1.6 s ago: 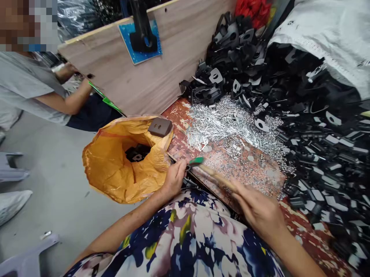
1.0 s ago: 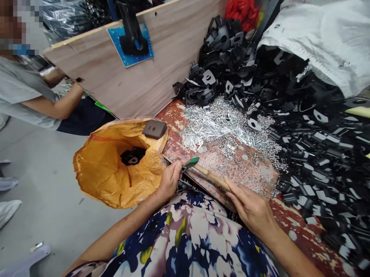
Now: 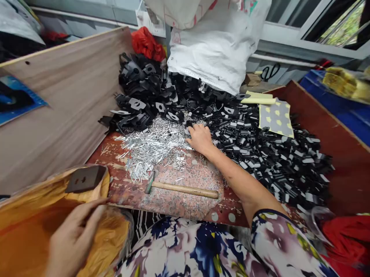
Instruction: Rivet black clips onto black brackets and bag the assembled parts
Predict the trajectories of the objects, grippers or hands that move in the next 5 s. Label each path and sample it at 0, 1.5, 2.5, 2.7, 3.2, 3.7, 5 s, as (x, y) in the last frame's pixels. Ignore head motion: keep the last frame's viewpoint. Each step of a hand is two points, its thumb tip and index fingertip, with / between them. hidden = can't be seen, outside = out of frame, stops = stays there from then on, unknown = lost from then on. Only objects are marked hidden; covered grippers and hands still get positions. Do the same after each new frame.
black bracket with oval hole: (190, 128) (141, 177) (174, 185) (169, 179) (168, 181) (174, 186) (144, 184)
small black clip: hidden (201, 146) (173, 190) (167, 186) (165, 188) (176, 197) (133, 195)
left hand: (102, 209)/(108, 203) (141, 192)/(143, 192) (173, 189)/(175, 190) (167, 189)/(166, 191) (165, 189)/(164, 191) (178, 203)/(173, 210) (132, 189)/(136, 191)
right hand: (189, 134)/(190, 130) (200, 147)/(195, 146) (183, 190)/(172, 184) (196, 172)/(192, 172) (193, 174)/(191, 177) (179, 206)/(182, 204) (175, 158)/(173, 160)

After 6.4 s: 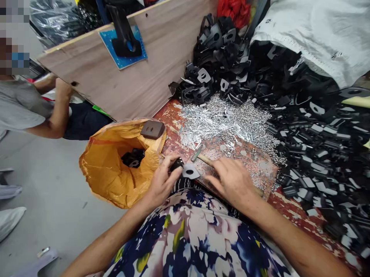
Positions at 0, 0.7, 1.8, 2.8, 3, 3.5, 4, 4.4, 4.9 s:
green-headed hammer with wooden handle: (212, 164) (207, 174) (228, 179) stops
black bracket with oval hole: (187, 170) (182, 176) hidden hidden hidden hidden hidden hidden hidden
black bracket with oval hole: hidden hidden (236, 114) (223, 160) (219, 161) (216, 161) (237, 169) (234, 163) (227, 164)
small black clip: hidden hidden hidden hidden (275, 124) (258, 177) (256, 167) (233, 170) (225, 171)
left hand: (182, 168)/(182, 159) (181, 161)/(180, 173) unknown
right hand: (206, 174)/(211, 170) (224, 185)/(215, 169) (241, 119)/(236, 119) (277, 130)/(270, 130) (276, 126)/(273, 122) (263, 174)/(252, 166) (259, 170)/(250, 164) (238, 171)/(228, 164) (229, 173)/(220, 162)

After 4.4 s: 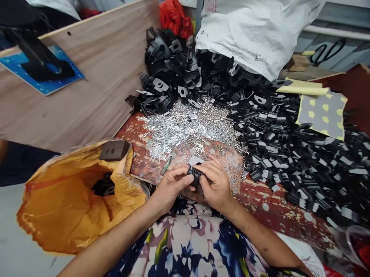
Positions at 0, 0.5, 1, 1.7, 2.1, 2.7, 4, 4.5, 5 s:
black bracket with oval hole: (195, 167) (189, 170) (179, 163) (193, 173) (189, 177) (175, 166) (167, 171) (170, 165) (165, 180)
small black clip: (195, 175) (188, 178) (178, 171) (194, 186) (184, 182) (166, 174) hidden hidden (160, 189)
left hand: (195, 177)/(197, 178) (189, 179)/(192, 180) (180, 174)/(181, 174) (195, 191)/(190, 196) (191, 195)/(188, 200) (168, 170)/(165, 176) (165, 162)/(169, 166) (168, 162)/(168, 168) (155, 183)/(158, 186)
right hand: (200, 173)/(190, 169) (193, 178)/(181, 170) (209, 155)/(206, 155) (199, 193)/(202, 184) (193, 194)/(196, 184) (201, 159)/(196, 160) (169, 168)/(168, 172) (171, 171)/(167, 175) (168, 186)/(166, 191)

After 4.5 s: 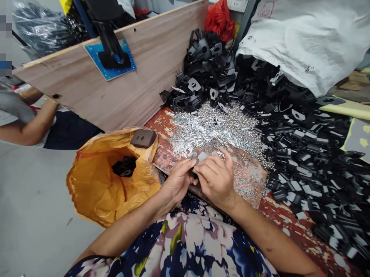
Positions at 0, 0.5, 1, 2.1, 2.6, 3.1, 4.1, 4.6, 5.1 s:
green-headed hammer with wooden handle: (191, 163) (191, 163) (209, 181) (204, 180) (226, 190) stops
black bracket with oval hole: (199, 164) (193, 178) (170, 191) (171, 190) hidden hidden hidden hidden hidden
black bracket with oval hole: (223, 108) (223, 108) (223, 108) (223, 108) (223, 108) (225, 111) (208, 165) (227, 167) (226, 171)
small black clip: hidden hidden hidden hidden hidden hidden (307, 142) (230, 164) (238, 173)
left hand: (197, 161)/(195, 167) (184, 178)/(184, 181) (167, 176)/(169, 176) (168, 172)/(168, 175) unknown
right hand: (199, 170)/(195, 173) (196, 184)/(194, 188) (213, 188)/(218, 188) (214, 190)/(208, 180) (223, 140)/(221, 140) (229, 119)/(222, 117) (303, 143)/(295, 141) (236, 163)/(231, 158) (242, 173)/(236, 171)

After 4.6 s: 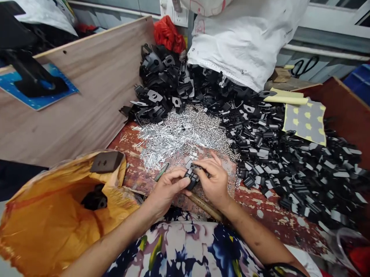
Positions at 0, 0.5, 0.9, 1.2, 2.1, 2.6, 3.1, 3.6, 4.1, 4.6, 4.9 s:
black bracket with oval hole: (191, 172) (193, 176) (199, 177) (202, 170) (202, 173) (199, 176) (190, 174) (185, 177) (182, 168) (166, 176) (165, 176)
small black clip: (194, 168) (203, 175) (210, 176) (217, 176) (202, 180) (198, 183) (187, 182) (182, 183) (187, 180) (168, 182) (156, 184)
left hand: (193, 178)/(193, 180) (191, 179)/(190, 183) (201, 181)/(198, 184) (203, 178)/(201, 179) (204, 182)/(205, 183) (200, 184)/(200, 186) (189, 185)/(185, 187) (183, 185)/(182, 187) (188, 184)/(186, 191) (166, 183)/(158, 193) (156, 179)/(154, 185)
right hand: (199, 166)/(194, 163) (207, 174)/(202, 173) (212, 177)/(206, 174) (217, 177)/(214, 176) (209, 176)/(199, 171) (203, 179)/(193, 174) (220, 181)/(214, 178) (206, 165)/(204, 167) (193, 182)/(189, 183) (182, 165)/(180, 170) (179, 160)/(178, 166)

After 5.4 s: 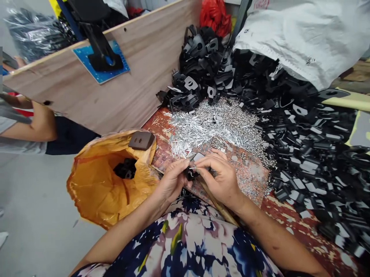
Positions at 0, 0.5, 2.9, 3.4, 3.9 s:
green-headed hammer with wooden handle: (212, 197) hidden (206, 181) (215, 189) (215, 189)
black bracket with oval hole: (300, 110) (300, 110) (300, 110) (306, 109) (206, 161)
right hand: (198, 167)/(196, 172) (197, 176)/(190, 180) (213, 187)/(212, 184) (319, 113)/(306, 111) unknown

